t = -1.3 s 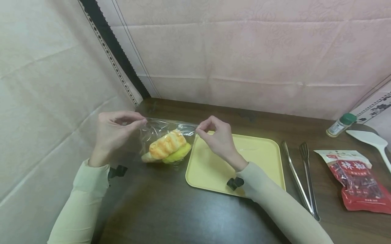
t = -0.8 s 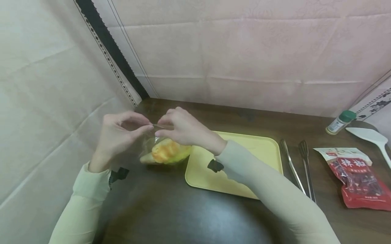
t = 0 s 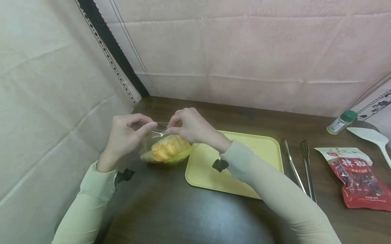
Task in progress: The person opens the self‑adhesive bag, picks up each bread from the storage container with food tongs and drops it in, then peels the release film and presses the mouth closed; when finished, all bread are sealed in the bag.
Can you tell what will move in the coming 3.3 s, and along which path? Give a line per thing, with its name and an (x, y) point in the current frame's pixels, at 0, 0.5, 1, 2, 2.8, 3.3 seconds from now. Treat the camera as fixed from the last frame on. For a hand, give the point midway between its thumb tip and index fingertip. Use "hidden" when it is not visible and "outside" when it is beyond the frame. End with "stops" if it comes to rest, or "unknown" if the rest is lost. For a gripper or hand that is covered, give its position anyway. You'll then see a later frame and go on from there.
left hand: (154, 126) (152, 126) (147, 124) (136, 128) (147, 119) (150, 119)
right hand: (165, 132) (174, 135) (185, 136) (190, 138) (187, 132) (187, 129)

